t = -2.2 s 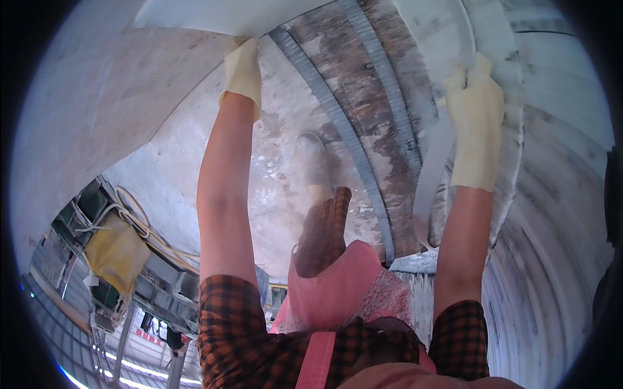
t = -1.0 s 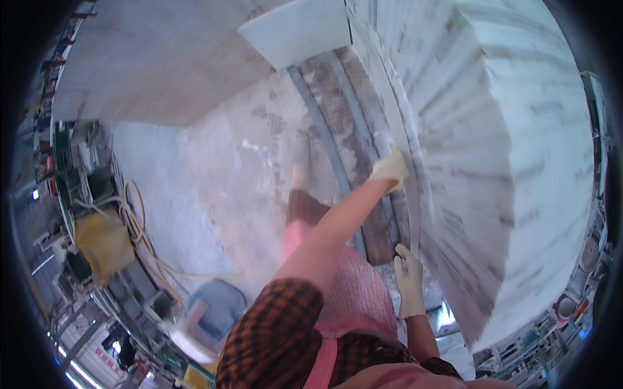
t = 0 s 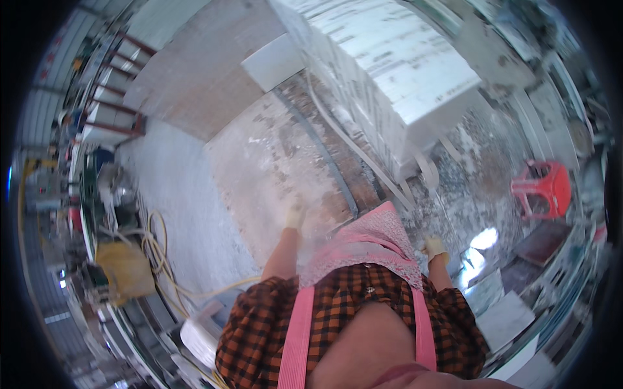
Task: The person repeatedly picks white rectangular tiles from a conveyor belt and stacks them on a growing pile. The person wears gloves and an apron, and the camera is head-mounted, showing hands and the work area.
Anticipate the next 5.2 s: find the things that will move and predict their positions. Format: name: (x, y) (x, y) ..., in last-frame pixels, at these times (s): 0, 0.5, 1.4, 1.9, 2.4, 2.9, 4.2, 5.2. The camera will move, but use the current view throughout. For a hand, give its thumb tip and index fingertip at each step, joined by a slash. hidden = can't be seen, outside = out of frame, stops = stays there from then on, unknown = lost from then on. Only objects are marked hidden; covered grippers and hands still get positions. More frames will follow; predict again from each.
white rectangular tile: hidden (523, 363) (523, 363) (513, 355) (518, 359) (519, 375) (362, 252) (261, 125)
left hand: (305, 204)/(303, 203) (333, 199)/(331, 199) (545, 301)/(542, 301) (518, 346)/(523, 346) (531, 358)/(525, 355) (530, 381)/(527, 378) (361, 299)/(360, 280) (261, 129)/(259, 127)
right hand: (426, 235)/(424, 241) (439, 284)/(439, 286) (398, 317)/(393, 320) (422, 239)/(415, 239) (454, 254)/(452, 248) (463, 251)/(461, 237) (375, 243)/(361, 236) (307, 23)/(307, 7)

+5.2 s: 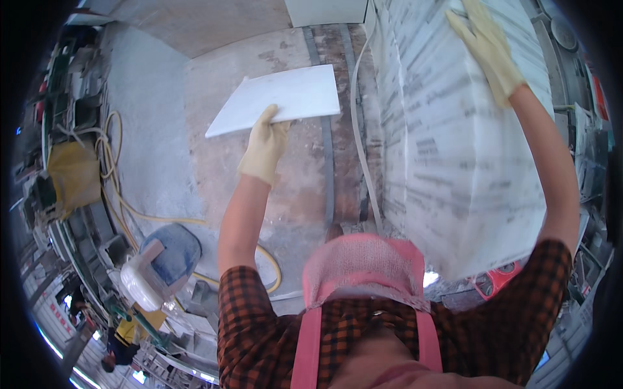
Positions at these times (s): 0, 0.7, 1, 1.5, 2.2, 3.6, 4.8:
white rectangular tile: (279, 98) (324, 42) (330, 39) (329, 36) (325, 12) stops
left hand: (277, 108)/(275, 98) (327, 30)/(328, 29) (338, 27)/(338, 26) (335, 12)/(341, 14) (295, 23)/(292, 22) (339, 58)/(341, 61) (367, 172)/(362, 168)
right hand: (451, 20)/outside (464, 30)/(468, 2) (466, 33)/(470, 4) (465, 34)/(470, 3) (467, 35)/(472, 5) (473, 37)/(477, 9) (452, 19)/(467, 1)

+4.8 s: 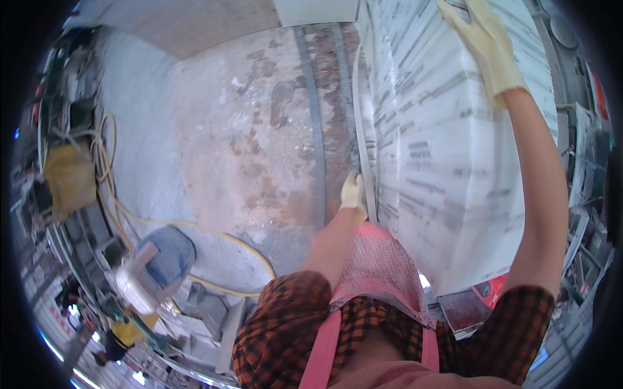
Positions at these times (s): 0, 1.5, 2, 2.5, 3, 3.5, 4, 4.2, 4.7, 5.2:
white rectangular tile: hidden outside outside outside (392, 386) (394, 386) outside outside outside (376, 326)
left hand: (358, 174)/(354, 170) (386, 379)/(382, 378) (427, 374)/(425, 371) (406, 381)/(408, 383) (397, 384)/(401, 382) (403, 388)/(400, 385) outside outside outside (376, 341)/(369, 338)
right hand: (444, 8)/outside (455, 231)/(456, 228) (431, 293)/(431, 287) (448, 261)/(449, 255) (426, 317)/(425, 312) (422, 314)/(421, 308) (459, 291)/(460, 282) (444, 300)/(443, 293) (400, 327)/(394, 319) (375, 361)/(368, 348)

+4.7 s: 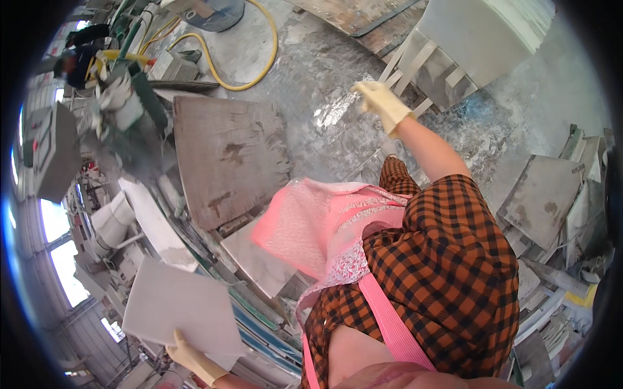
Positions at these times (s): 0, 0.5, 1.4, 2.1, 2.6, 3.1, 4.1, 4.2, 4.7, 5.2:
white rectangular tile: (183, 309) (352, 36) outside outside outside outside outside stops
long white flexible strip: (392, 61) (392, 61) (392, 61) (392, 61) (392, 61) (392, 61) (392, 61) (392, 61) (392, 61) (453, 14)
left hand: (175, 325)/(170, 324) (323, 70)/(316, 72) outside outside outside outside outside outside outside outside
right hand: (357, 90)/(354, 93) (319, 38)/(315, 55) outside outside outside outside outside outside (416, 7)/(416, 15) (442, 12)/(452, 26)

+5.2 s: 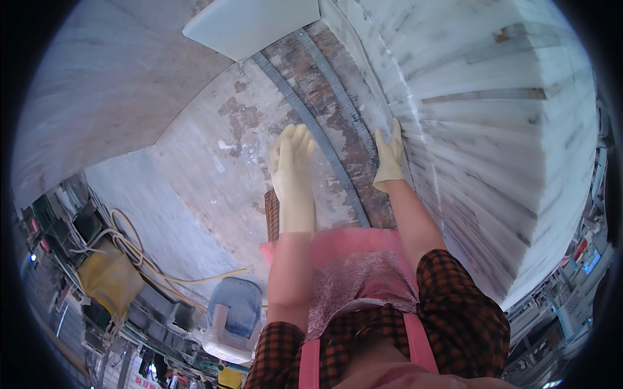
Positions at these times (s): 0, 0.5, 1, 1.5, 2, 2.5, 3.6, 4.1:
long white flexible strip: (391, 122) (407, 129) (407, 129) (407, 129) (396, 129) (390, 127) (379, 130) (379, 130)
left hand: (285, 138)/(291, 129) (305, 150)/(309, 141) (320, 159)/(321, 150) (310, 144)/(313, 135) (248, 136)/(249, 126) (237, 63)/(231, 58) (258, 220)/(247, 214) (295, 276)/(290, 272)
right hand: (375, 130)/(395, 119) (370, 186)/(364, 166) (403, 151)/(395, 140) (418, 164)/(411, 152) (419, 159)/(410, 148) (430, 171)/(421, 160) (433, 189)/(411, 175) (416, 218)/(411, 207)

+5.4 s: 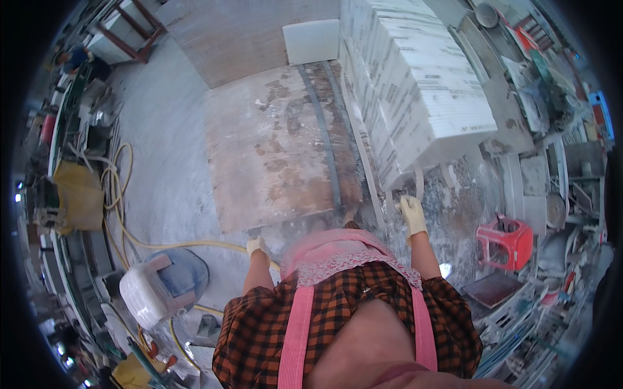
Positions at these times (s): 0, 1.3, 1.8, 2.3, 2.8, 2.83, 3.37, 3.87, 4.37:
white tile with grey vein: hidden (457, 384) (457, 384) (457, 384) (457, 384) (457, 384) (455, 382) (457, 383) outside
left hand: (263, 235)/(262, 235) (401, 199)/(397, 196) (463, 191)/(459, 190) (493, 220)/(493, 220) (491, 343)/(487, 344) (488, 348)/(484, 350) (453, 378)/(457, 377) (463, 384)/(457, 383) outside
right hand: (402, 200)/(400, 202) (452, 288)/(451, 286) (422, 308)/(414, 308) (414, 300)/(405, 299) (408, 299)/(402, 299) (407, 298)/(401, 298) (450, 217)/(449, 213) (449, 233)/(447, 231) (457, 245)/(455, 237)

